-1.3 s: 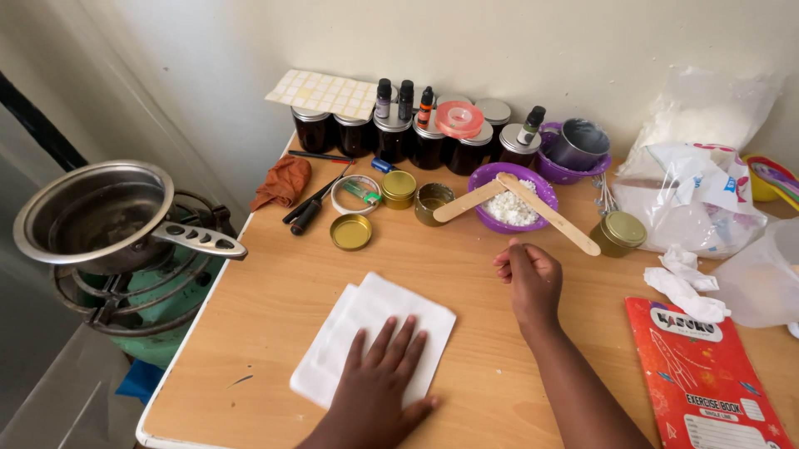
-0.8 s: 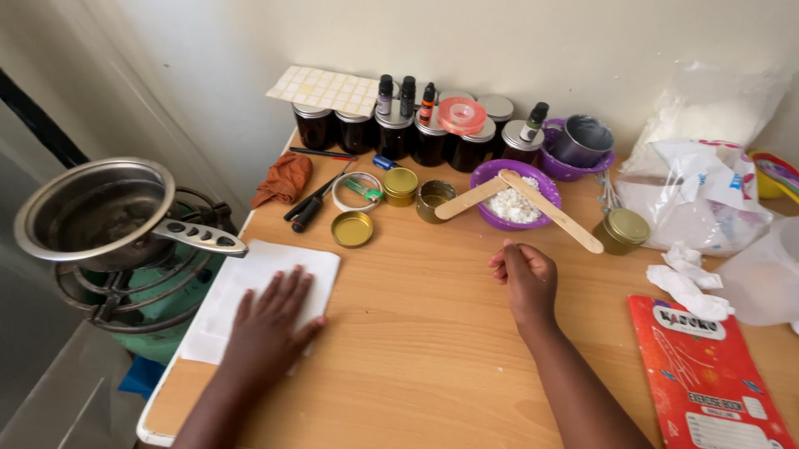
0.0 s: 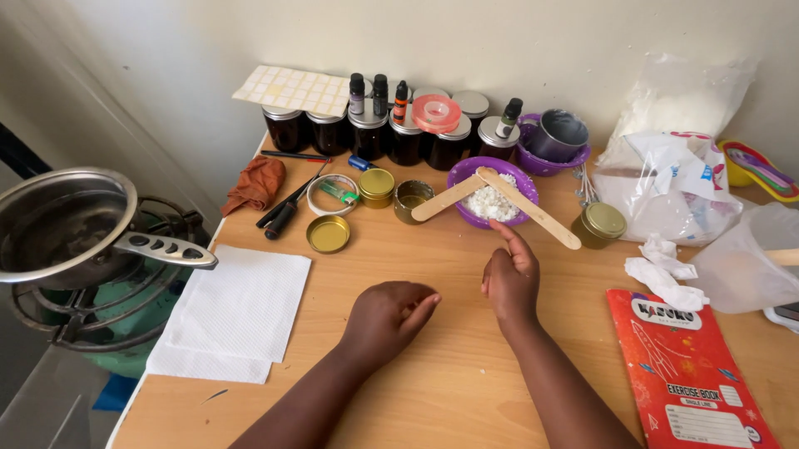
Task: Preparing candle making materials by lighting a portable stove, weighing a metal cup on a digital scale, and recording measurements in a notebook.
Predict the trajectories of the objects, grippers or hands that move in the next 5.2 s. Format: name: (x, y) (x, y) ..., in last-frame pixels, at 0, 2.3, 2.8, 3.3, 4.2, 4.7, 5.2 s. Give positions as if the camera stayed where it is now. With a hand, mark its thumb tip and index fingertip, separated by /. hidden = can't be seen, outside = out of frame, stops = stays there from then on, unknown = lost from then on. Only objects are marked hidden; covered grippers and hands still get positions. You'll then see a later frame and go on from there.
white digital scale: hidden hidden hidden (764, 239) (413, 322) (435, 311) (436, 312)
left hand: (438, 296)/(436, 293) (388, 266)/(395, 284) (389, 266)/(396, 283) (387, 261)/(396, 278) (378, 268)/(354, 306) (385, 272)/(378, 267) (382, 268)/(382, 256)

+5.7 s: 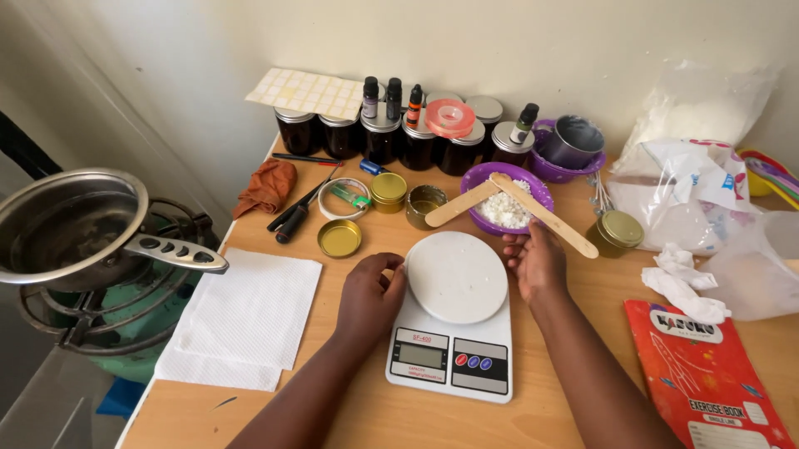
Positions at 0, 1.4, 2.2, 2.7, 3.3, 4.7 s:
purple bowl of wax flakes: (507, 201) (550, 207) stops
wooden stirring stick: (463, 203) (509, 200) stops
wooden stirring stick: (544, 216) (577, 229) stops
crumpled white tissue: (685, 296) (685, 296) (700, 267) (445, 266) (594, 305) (594, 305)
metal cup with handle: (572, 142) (572, 142) (572, 142) (572, 142) (572, 142) (472, 247)
left hand: (398, 267)/(399, 260) (391, 264)/(391, 261) (446, 366)/(439, 254) (447, 364)/(426, 242) (453, 341)/(438, 252) (444, 318)/(420, 243)
right hand: (533, 220)/(520, 227) (503, 258)/(500, 251) (713, 296)/(716, 279) (443, 280)/(433, 272) (598, 227)/(583, 227) (456, 272)/(480, 209)

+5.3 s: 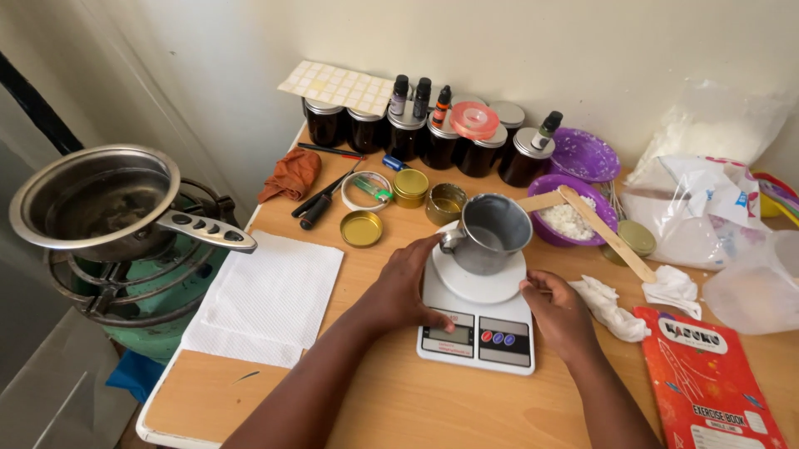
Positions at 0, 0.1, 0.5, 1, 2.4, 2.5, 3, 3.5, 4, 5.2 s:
left hand: (451, 333)/(441, 235) (454, 328)/(439, 230) (457, 304)/(435, 233) (460, 306)/(422, 222) (437, 259)/(422, 235) (434, 256)/(422, 235) (430, 252)/(432, 234) (430, 252)/(432, 237) (443, 261)/(433, 236) (436, 255)/(430, 235)
right hand: (524, 285)/(525, 276) (522, 289)/(522, 272) (487, 335)/(521, 262) (493, 325)/(528, 264) (515, 295)/(524, 268) (516, 296)/(524, 268) (519, 296)/(524, 271) (513, 337)/(531, 273) stops

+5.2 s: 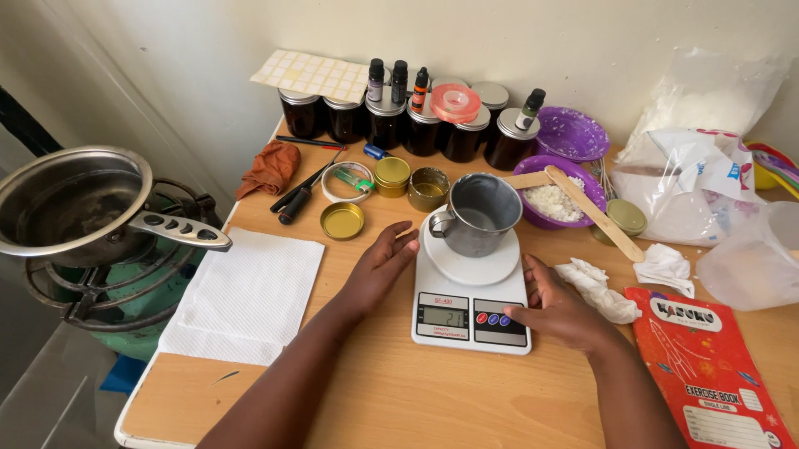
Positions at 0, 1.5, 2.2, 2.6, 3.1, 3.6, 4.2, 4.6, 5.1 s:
white digital scale: (471, 274) (392, 274) stops
crumpled white tissue: (598, 291) (565, 273) (515, 265) (494, 212) (483, 184) stops
red exercise book: (704, 367) (704, 367) (704, 367) (704, 367) (704, 367) (701, 361) (591, 336) (592, 330) (606, 327)
left hand: (415, 243)/(411, 224) (321, 214)/(350, 223) (340, 216)/(367, 234) (352, 222)/(375, 242) (356, 225)/(379, 245) (391, 250)/(404, 269) (389, 247)/(403, 268) (397, 251)/(409, 275) (408, 261)/(400, 294)
right hand: (504, 320)/(515, 257) (562, 285)/(562, 264) (524, 293)/(512, 273) (474, 243)/(476, 215) (475, 255)/(471, 226) (640, 374)/(672, 341) (595, 345)/(623, 320) (651, 346)/(662, 356) (688, 337)/(691, 335)

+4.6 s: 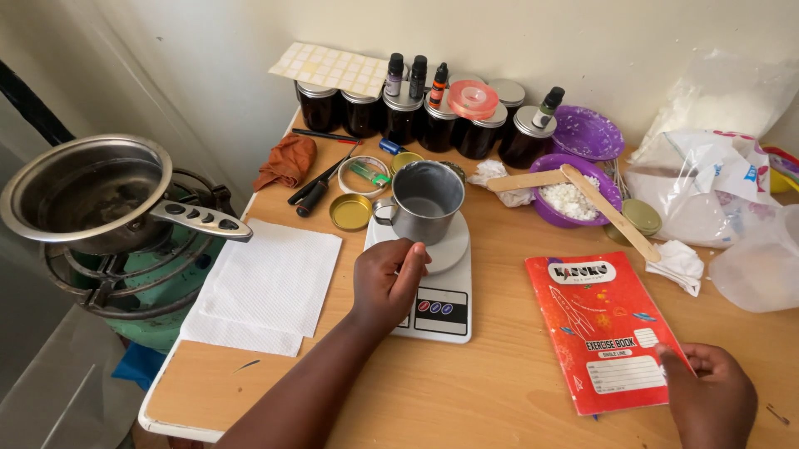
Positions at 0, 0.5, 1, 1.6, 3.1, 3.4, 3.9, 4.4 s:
wooden stirring stick: (611, 212) (611, 212) (611, 212) (600, 210) (590, 190) stops
red exercise book: (604, 329) (622, 325) (560, 336) (564, 345) (582, 336) (586, 323) stops
blue ballpoint pen: hidden hidden (576, 345) (576, 345) (670, 305) (700, 345) (650, 335) (633, 324)
left hand: (419, 246)/(428, 270) (429, 256)/(420, 288) (477, 311)/(494, 304) (484, 383)/(512, 360) (500, 396)/(519, 386) (507, 377)/(512, 378) (559, 406)/(557, 380) (559, 399)/(557, 361)
right hand: (663, 347)/(674, 356) (705, 337)/(708, 335) (539, 422)/(528, 387) (644, 246)/(645, 241) (689, 350)/(690, 340) (703, 338)/(669, 335) (581, 317)/(583, 332) (566, 333)/(585, 349)

